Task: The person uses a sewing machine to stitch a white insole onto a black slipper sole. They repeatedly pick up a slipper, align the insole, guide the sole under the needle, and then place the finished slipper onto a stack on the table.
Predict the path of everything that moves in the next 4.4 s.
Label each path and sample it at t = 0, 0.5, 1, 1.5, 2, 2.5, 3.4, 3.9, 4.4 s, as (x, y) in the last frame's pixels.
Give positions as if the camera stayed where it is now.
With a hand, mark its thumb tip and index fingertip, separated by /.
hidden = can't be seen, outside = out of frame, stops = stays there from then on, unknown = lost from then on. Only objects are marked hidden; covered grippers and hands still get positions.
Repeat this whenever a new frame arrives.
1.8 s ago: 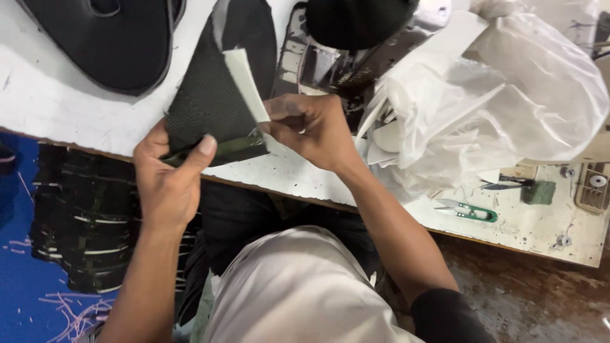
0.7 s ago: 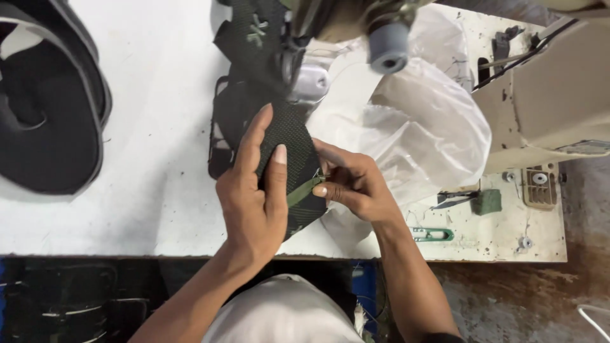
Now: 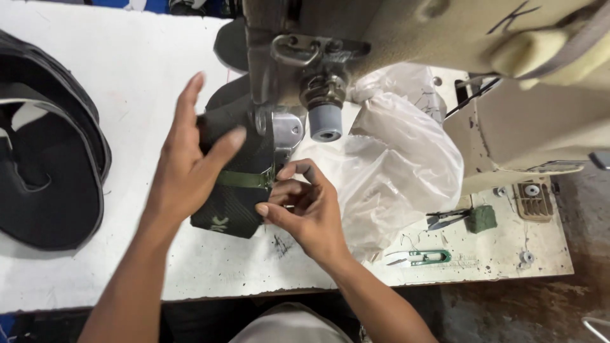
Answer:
black shoe upper with green trim: (238, 162) (229, 141) (222, 99) (239, 105) (249, 135) stops
black shoe upper with green trim: (48, 171) (48, 171) (48, 171) (48, 171) (48, 171) (60, 172) (175, 200) (142, 217) (135, 244)
white curved insert: hidden hidden hidden hidden hidden (395, 107) (411, 167) (263, 234) (174, 219)
left hand: (232, 139)/(201, 87) (235, 159)/(227, 117) (236, 111)/(226, 62) (244, 103)/(232, 57) (92, 147)/(26, 126) outside (219, 254)/(214, 241) (131, 268)/(112, 252) (135, 288)/(120, 267)
right hand: (261, 210)/(280, 175) (258, 187)/(283, 169) (585, 196)/outside (537, 192)/(560, 184) (330, 148)/(355, 96) (421, 101)/(435, 87) (410, 183)/(423, 176) (282, 251)/(285, 238) (202, 224)/(198, 213)

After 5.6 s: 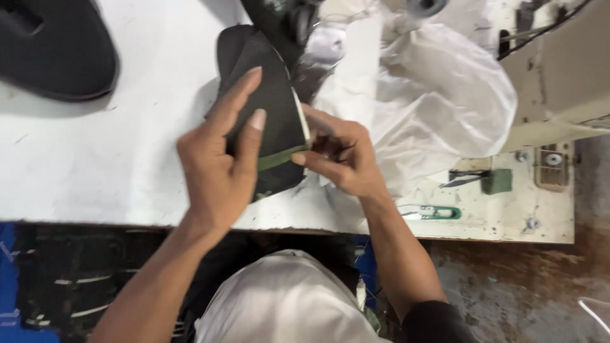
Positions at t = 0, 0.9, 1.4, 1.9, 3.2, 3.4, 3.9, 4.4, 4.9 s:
black shoe upper with green trim: (265, 114) (253, 77) (254, 35) (273, 27) outside stops
black shoe upper with green trim: (52, 46) (52, 46) (52, 46) (52, 46) outside outside outside (161, 137) (133, 131)
white curved insert: (301, 119) (306, 73) (307, 57) hidden hidden hidden hidden hidden hidden
white curved insert: (360, 62) (360, 62) (360, 62) (360, 62) (354, 10) outside (383, 44) (409, 48) (503, 88)
left hand: (261, 117)/(254, 75) (243, 102)/(221, 7) (256, 35)/outside outside outside outside outside (211, 204)/(187, 191) (140, 149)/(101, 144)
right hand: (297, 160)/(294, 108) (287, 105)/(319, 78) (291, 86)/(314, 71) outside (334, 44)/outside (347, 30)/outside (372, 67)/(373, 54) (406, 64)/(420, 32) (468, 117)/(482, 105)

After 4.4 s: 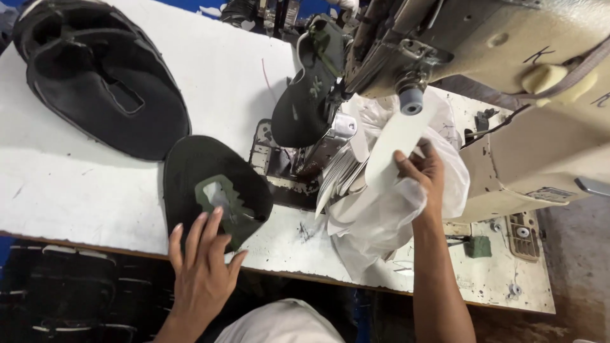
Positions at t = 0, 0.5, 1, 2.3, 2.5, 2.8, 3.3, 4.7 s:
black shoe upper with green trim: (215, 193) (209, 185) (201, 187) (326, 178) (328, 167) (300, 141) (288, 124) (293, 126)
white curved insert: (396, 148) (443, 176) (232, 175) hidden hidden hidden hidden hidden
left hand: (242, 250)/(226, 237) (209, 197)/(185, 191) (203, 214)/(199, 204) (318, 157)/(313, 134) (321, 139)/(321, 120) (300, 120)/(281, 78) (285, 137)/(287, 112) (91, 67)/(49, 35)
right hand: (394, 158)/(402, 138) (436, 191)/(444, 184) (250, 189)/(253, 182) (341, 200)/(341, 163) (341, 191)/(340, 156) (310, 176)/(330, 158) (304, 159)/(323, 149) (347, 143)/(358, 108)

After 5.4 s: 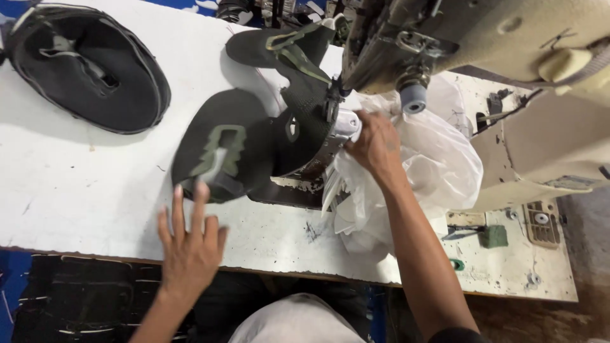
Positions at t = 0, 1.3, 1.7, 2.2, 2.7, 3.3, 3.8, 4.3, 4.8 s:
black shoe upper with green trim: (224, 148) (224, 147) (224, 147) (219, 146) (199, 197) (199, 206) (281, 187) (315, 177) (299, 142)
white curved insert: hidden (394, 161) (429, 212) (329, 235) (256, 179) (222, 188) hidden hidden hidden
white plastic bag of inserts: (415, 171) (395, 191) (412, 168) stops
left hand: (225, 226)/(204, 225) (367, 231)/(363, 189) (316, 229)/(290, 178) (214, 189)/(202, 177) (194, 228)/(192, 215) (207, 226)/(177, 217) (278, 179)/(275, 153) (316, 149)/(317, 127) (288, 196)/(302, 146)
right hand: (351, 135)/(361, 108) (409, 180)/(405, 157) (422, 244)/(418, 209) (344, 252)/(341, 238) (276, 199)/(279, 189) (234, 236)/(241, 224) (301, 216)/(302, 177) (337, 200)/(339, 164) (322, 169)/(347, 155)

